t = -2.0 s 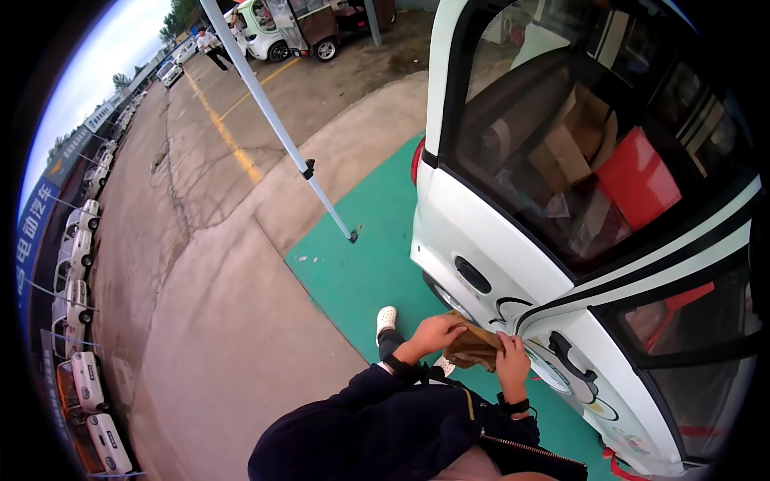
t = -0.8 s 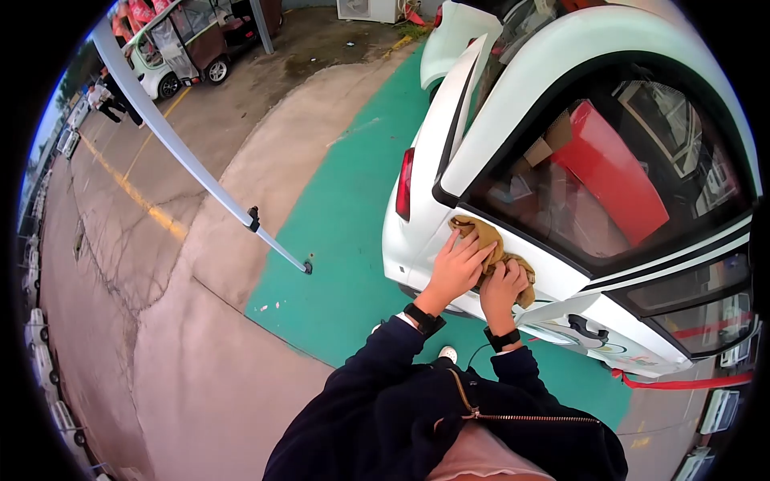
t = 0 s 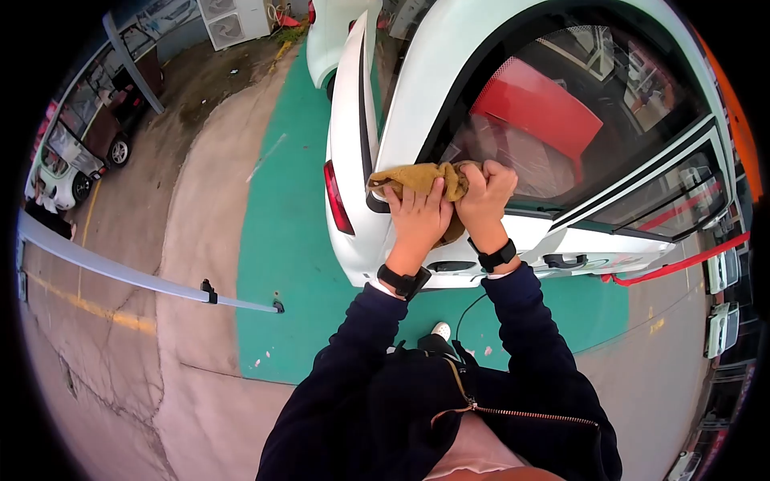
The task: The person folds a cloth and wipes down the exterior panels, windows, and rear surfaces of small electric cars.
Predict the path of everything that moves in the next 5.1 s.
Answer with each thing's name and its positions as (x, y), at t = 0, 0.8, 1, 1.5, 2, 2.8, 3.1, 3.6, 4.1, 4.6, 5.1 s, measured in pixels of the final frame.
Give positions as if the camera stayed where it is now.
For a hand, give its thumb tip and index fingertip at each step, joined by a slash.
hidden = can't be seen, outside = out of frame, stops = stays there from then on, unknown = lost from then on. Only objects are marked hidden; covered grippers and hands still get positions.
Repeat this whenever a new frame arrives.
tan cleaning cloth: (431, 183) (425, 228) (421, 236) (441, 244) (513, 165) (464, 157) (423, 210) (456, 236) (508, 238) (525, 256) (493, 260)
left hand: (442, 197)/(435, 172) (430, 239)/(422, 220) (432, 249)/(422, 233) (447, 253)/(430, 230) (505, 179)/(508, 151) (428, 203)/(428, 177) (400, 254)/(398, 237) (432, 257)/(435, 237) (492, 249)/(501, 222) (509, 258)/(520, 231) (507, 251)/(505, 216)
right hand: (459, 176)/(461, 164) (443, 226)/(445, 211) (450, 239)/(449, 227) (485, 267)/(483, 252) (522, 175)/(527, 151) (455, 141)/(471, 104) (406, 222)/(391, 201) (461, 236)/(459, 213) (561, 236)/(539, 223) (546, 252)/(536, 246) (508, 265)/(500, 265)

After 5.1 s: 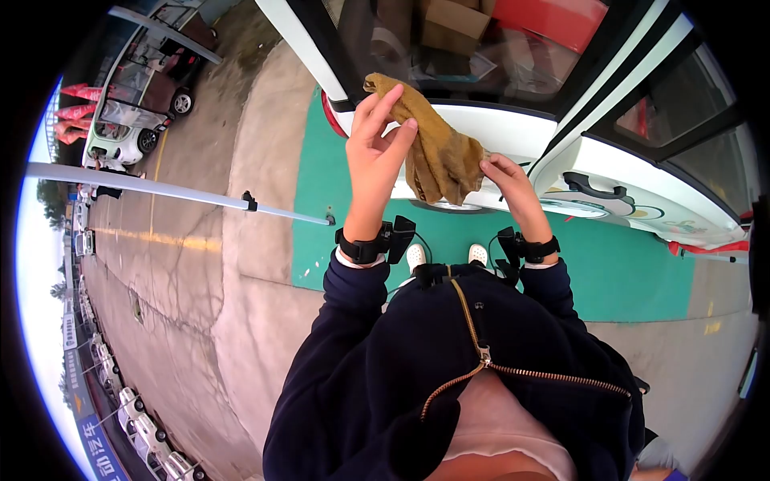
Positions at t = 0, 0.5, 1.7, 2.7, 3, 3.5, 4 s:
tan cleaning cloth: (436, 147) (453, 143) (426, 185) (431, 192) (436, 190) (434, 184) (389, 158)
left hand: (413, 126)/(401, 88) (377, 126)/(374, 99) (369, 148)/(411, 137) (355, 178)/(363, 174) (357, 178)/(349, 167) (353, 181)/(355, 179) (292, 192)/(289, 175)
right hand: (483, 163)/(477, 164) (521, 92)/(512, 84) (493, 181)/(491, 194) (518, 166)/(512, 164) (523, 172)/(532, 157) (530, 169)/(530, 162) (548, 168)/(547, 163)

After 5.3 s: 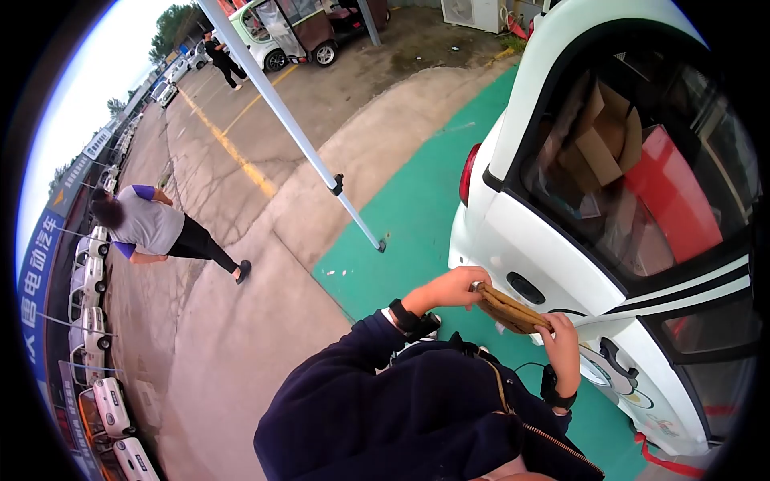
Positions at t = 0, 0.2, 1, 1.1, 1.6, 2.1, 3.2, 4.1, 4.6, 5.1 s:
tan cleaning cloth: (510, 310) (515, 306) (552, 233) (548, 237) (608, 311) (681, 367) hidden hidden hidden hidden
left hand: (478, 298)/(487, 290) (482, 295)/(491, 288) (522, 248)/(531, 234) (523, 252)/(529, 237) (582, 316)/(594, 302) (661, 361)/(674, 349) unknown
right hand: (539, 327)/(542, 316) (546, 321)/(547, 311) (559, 244)/(573, 254) (557, 248)/(572, 257) (610, 331)/(617, 339) (671, 402)/(686, 395) unknown

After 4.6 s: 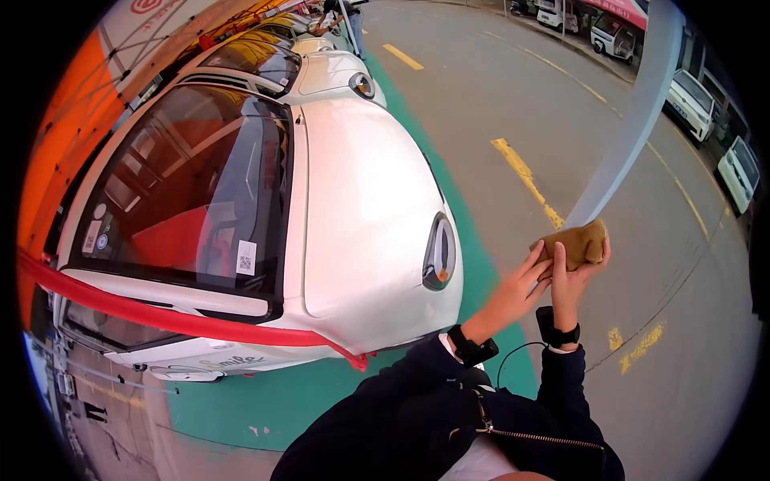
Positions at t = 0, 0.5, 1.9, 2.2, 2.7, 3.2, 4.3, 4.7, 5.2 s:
tan cleaning cloth: (574, 247) (538, 277) (295, 474) (254, 446) (162, 345) (155, 342) (131, 356) (126, 357) (110, 354)
left hand: (545, 284)/(551, 259) (524, 305)/(523, 301) (297, 478)/(288, 470) (252, 458)/(244, 452) (159, 359)/(152, 352) (149, 343)/(150, 338) (128, 364)/(126, 359) (124, 365)/(121, 357) (113, 362)/(112, 359)
right hand: (560, 245)/(602, 236) (531, 274)/(551, 274) (290, 469)/(279, 475) (262, 437)/(251, 441) (172, 346)/(162, 330) (164, 348)/(154, 336) (140, 359)/(132, 349) (135, 356)/(129, 348) (113, 355)/(107, 348)

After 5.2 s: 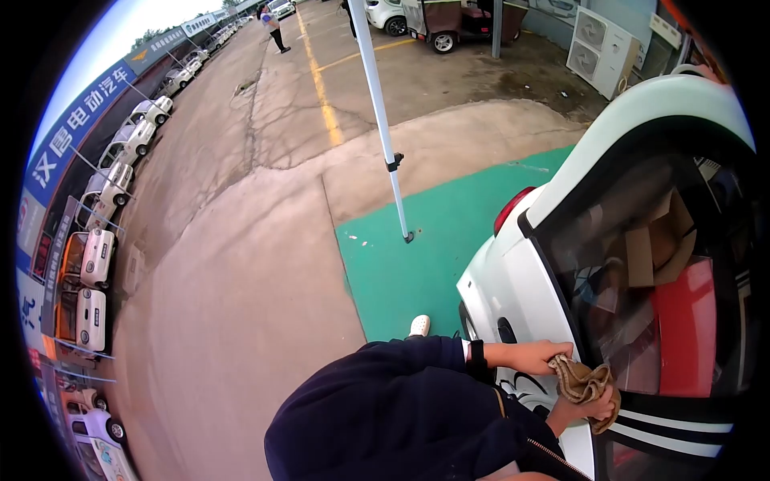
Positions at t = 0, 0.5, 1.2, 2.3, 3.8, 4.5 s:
tan cleaning cloth: (586, 386) (532, 262) (519, 255) (537, 209) (626, 154) (626, 91)
left hand: (557, 374)/(562, 364) (501, 263)/(504, 254) (500, 234)/(507, 234) (540, 194)/(543, 206) (613, 140)/(611, 148) (613, 87)/(617, 88)
right hand: (573, 367)/(607, 381) (520, 262)/(545, 242) (511, 254)/(535, 255) (535, 209)/(552, 208) (622, 156)/(634, 156) (624, 91)/(634, 91)

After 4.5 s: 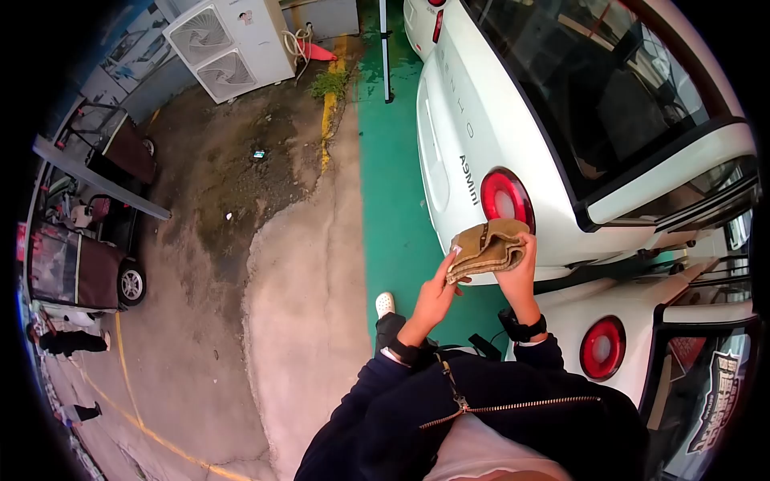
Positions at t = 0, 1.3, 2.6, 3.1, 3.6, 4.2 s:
tan cleaning cloth: (488, 249) (488, 83) (445, 19) (443, 4) stops
left hand: (452, 278)/(453, 252) (462, 96)/(475, 78) (425, 30)/(436, 29) (425, 12)/(435, 12) (435, 1)/outside outside
right hand: (487, 257)/(513, 234) (481, 92)/(496, 74) (443, 13)/(454, 6) outside (435, 4)/outside (431, 13)/(437, 18)

